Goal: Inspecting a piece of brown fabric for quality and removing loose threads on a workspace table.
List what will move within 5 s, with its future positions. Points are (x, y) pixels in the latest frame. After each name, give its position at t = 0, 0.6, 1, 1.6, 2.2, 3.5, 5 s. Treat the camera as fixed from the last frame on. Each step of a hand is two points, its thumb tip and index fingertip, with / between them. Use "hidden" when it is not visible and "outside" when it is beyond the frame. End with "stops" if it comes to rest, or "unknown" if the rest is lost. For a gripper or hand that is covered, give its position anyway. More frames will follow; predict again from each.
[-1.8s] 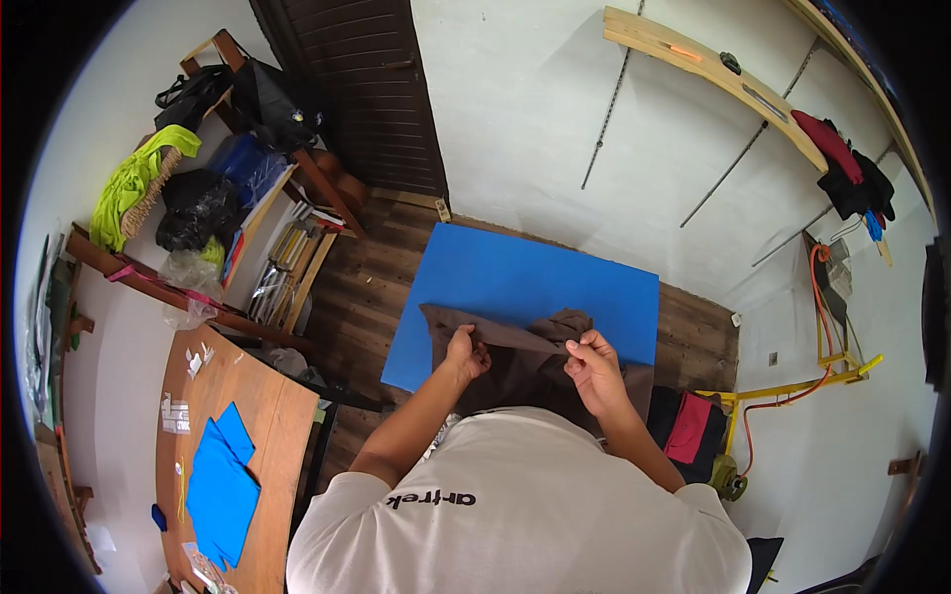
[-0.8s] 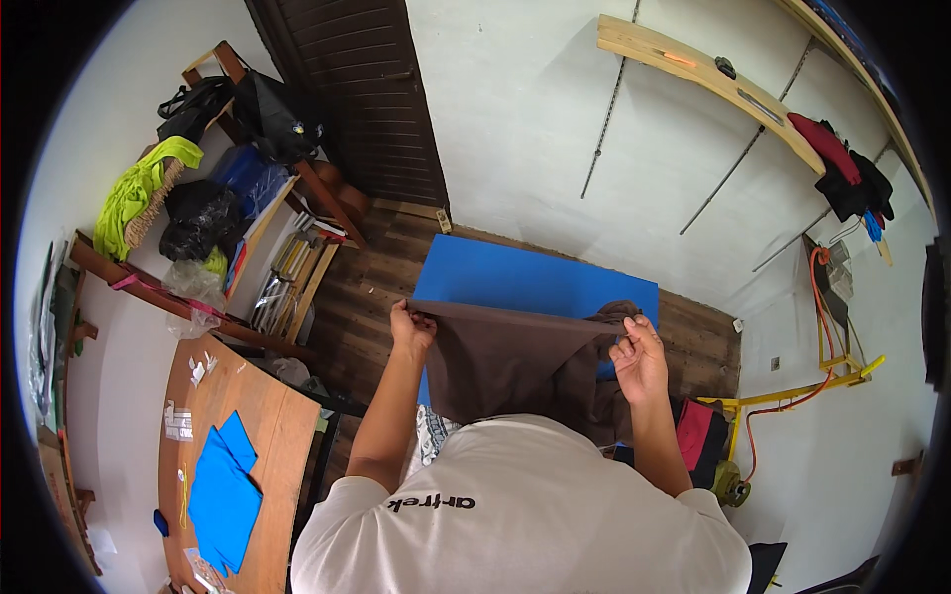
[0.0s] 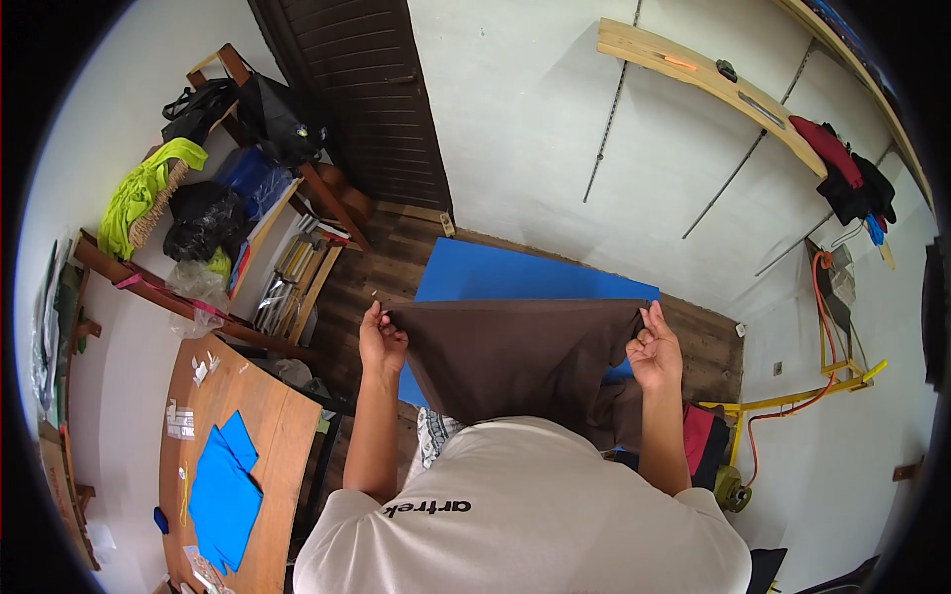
brown fabric: (520, 356) (566, 383) (591, 370) (494, 334) (518, 277) (555, 254) (576, 326)
left hand: (374, 301)/(378, 315) (455, 335)/(453, 347) (498, 375)/(486, 385) (413, 379)/(433, 375) (380, 232)/(404, 229) (409, 272)/(425, 269) (519, 348)/(509, 366)
right hand: (655, 312)/(654, 302) (700, 353)/(709, 342) (709, 239)/(720, 235) (567, 396)/(591, 378) (675, 295)/(670, 294) (682, 323)/(680, 320) (535, 357)/(526, 378)

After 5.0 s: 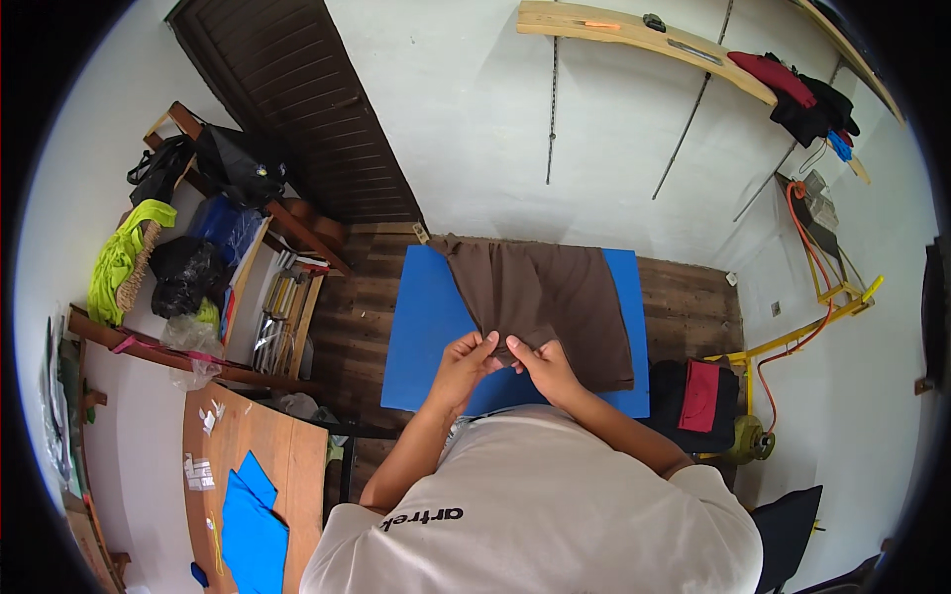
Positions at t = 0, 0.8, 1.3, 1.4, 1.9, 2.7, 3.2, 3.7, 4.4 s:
brown fabric: (547, 300) (539, 302) (535, 302) (535, 300) (540, 301) (541, 307) (540, 303) (539, 295) (535, 285)
left hand: (494, 332)/(488, 351) (487, 340)/(517, 355) (500, 345)/(519, 360) (501, 344)/(519, 358) (498, 348)/(507, 361) (500, 347)/(511, 359) (494, 348)/(509, 355) (500, 345)/(510, 348) (504, 340)/(515, 344)
right hand: (512, 339)/(509, 361) (510, 334)/(518, 360) (506, 334)/(510, 361) (509, 332)/(511, 359) (510, 337)/(502, 356) (512, 344)/(514, 366) (520, 333)/(521, 359) (540, 310)/(538, 334) (562, 281)/(557, 299)

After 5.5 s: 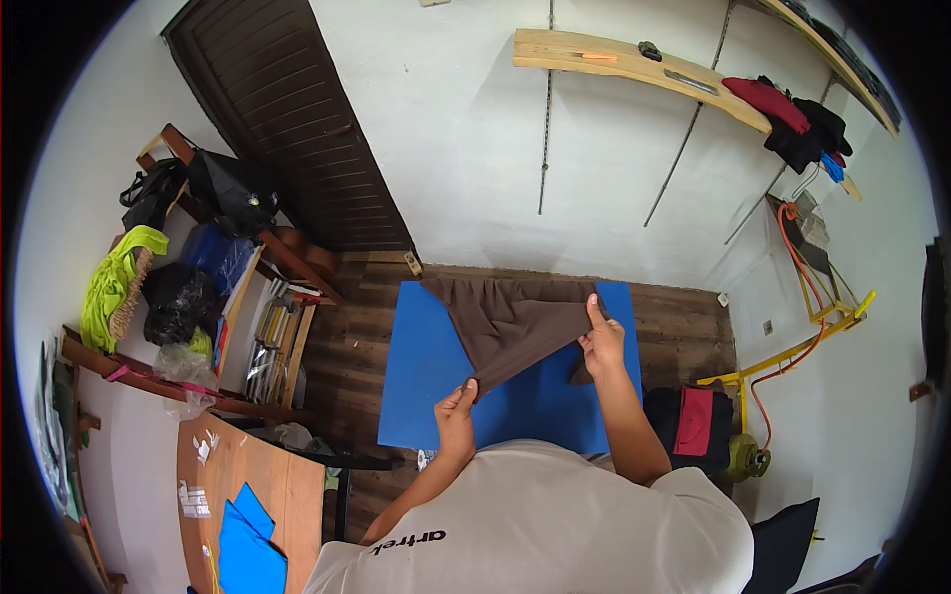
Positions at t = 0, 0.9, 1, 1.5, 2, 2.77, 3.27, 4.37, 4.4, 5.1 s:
left hand: (472, 382)/(485, 381) (450, 375)/(459, 383) (449, 376)/(458, 384) (442, 384)/(452, 391) (440, 386)/(446, 390) (438, 387)/(445, 390) (433, 392)/(439, 397) (402, 385)/(407, 390) (400, 384)/(405, 388) (343, 362)/(350, 373)
right hand: (593, 296)/(586, 308) (607, 291)/(608, 317) (606, 293)/(607, 318) (605, 298)/(604, 321) (608, 300)/(612, 325) (627, 298)/(623, 320) (629, 320)/(634, 333) (621, 353)/(622, 361) (622, 351)/(623, 359) (637, 324)/(634, 328)

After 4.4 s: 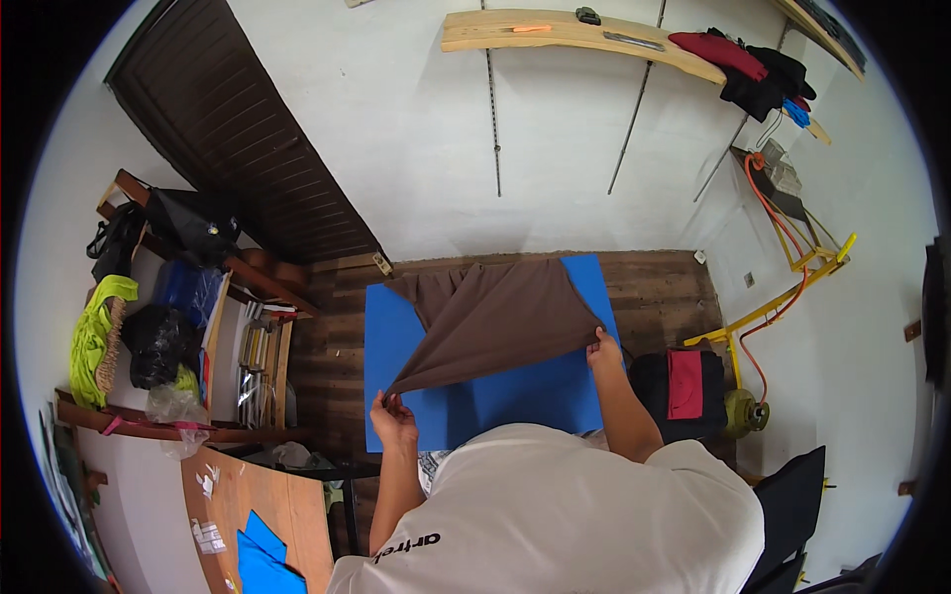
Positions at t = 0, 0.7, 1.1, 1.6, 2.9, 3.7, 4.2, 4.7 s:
brown fabric: (498, 319) (476, 310) (461, 316) (451, 323) (455, 304) (436, 312) (437, 325) (431, 318)
left hand: (377, 390)/(383, 393) (317, 377)/(326, 388) (274, 386)/(283, 402) (256, 402)/(265, 416) (301, 369)/(299, 339) (372, 346)/(367, 348) (354, 350)/(343, 368) (367, 341)/(355, 331)
right hand: (599, 324)/(602, 331) (607, 295)/(605, 300) (627, 278)/(626, 277) (615, 310)/(618, 293) (674, 288)/(680, 281) (593, 369)/(590, 353) (558, 61)/(565, 47) (529, 37)/(538, 25)

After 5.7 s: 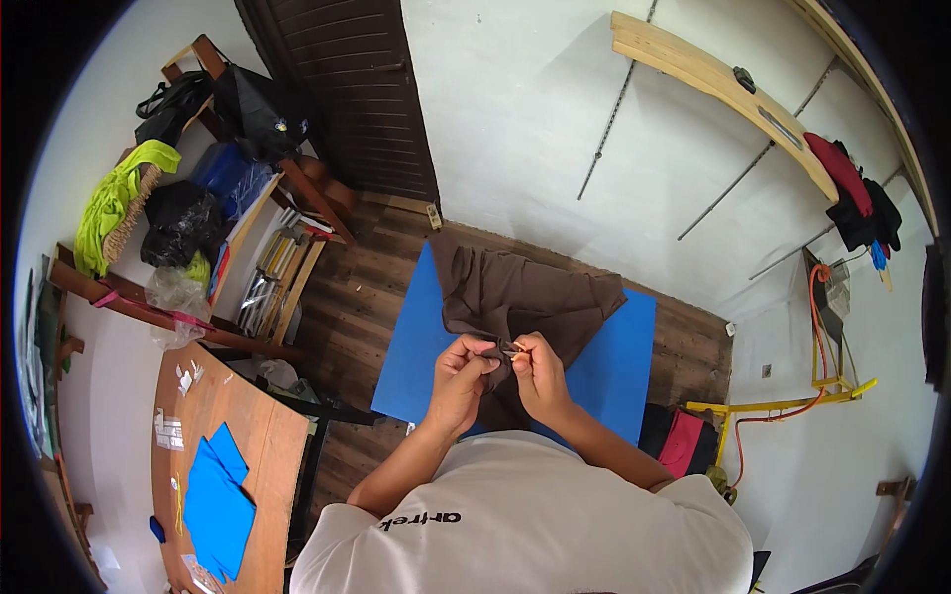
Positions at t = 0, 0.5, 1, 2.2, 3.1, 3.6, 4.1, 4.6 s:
brown fabric: (523, 304) (527, 308) (525, 310) (528, 322) (529, 339) (529, 335) (533, 335) (525, 333)
orange thread snips: (516, 352) (522, 356) (529, 336) (566, 390) (635, 365) (558, 394) (601, 388) (576, 355)
left hand: (492, 359)/(488, 347) (501, 366)/(498, 353) (490, 363)/(488, 352) (507, 393)/(507, 384) (492, 389)/(490, 383) (501, 400)/(501, 395) (505, 398)/(507, 386) (501, 414)/(524, 395)
right hand: (514, 360)/(517, 348) (517, 361)/(521, 356) (528, 344)/(525, 335) (542, 383)/(540, 368) (615, 346)/(618, 345) (533, 387)/(536, 383) (573, 371)/(577, 374) (548, 344)/(552, 344)

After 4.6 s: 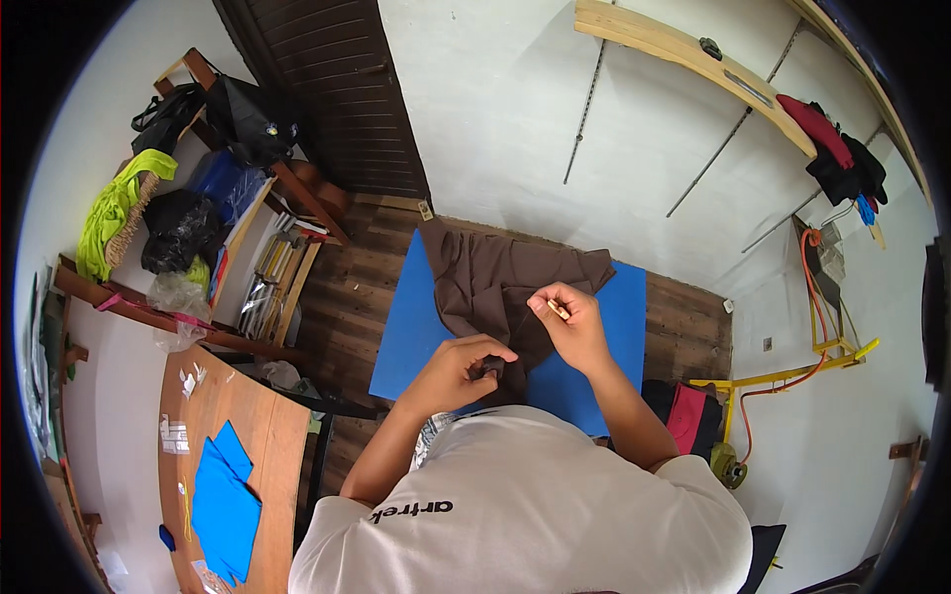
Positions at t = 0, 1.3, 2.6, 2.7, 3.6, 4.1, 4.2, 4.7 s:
orange thread snips: (559, 309) hidden (521, 366) (525, 364) (578, 327) (531, 338) (527, 339) (579, 333)
left hand: (490, 377)/(512, 355) (491, 368)/(513, 331) (437, 365)/(412, 337) (439, 397)/(404, 362) (483, 375)/(482, 374) (399, 373)/(414, 367) (398, 375)/(413, 368) (390, 381)/(405, 374)
right hand: (532, 304)/(537, 305) (510, 351)/(528, 358) (499, 374)/(516, 368) (503, 372)/(520, 367) (555, 324)/(549, 326) (521, 342)/(529, 336) (518, 343)/(527, 336) (562, 332)/(557, 332)

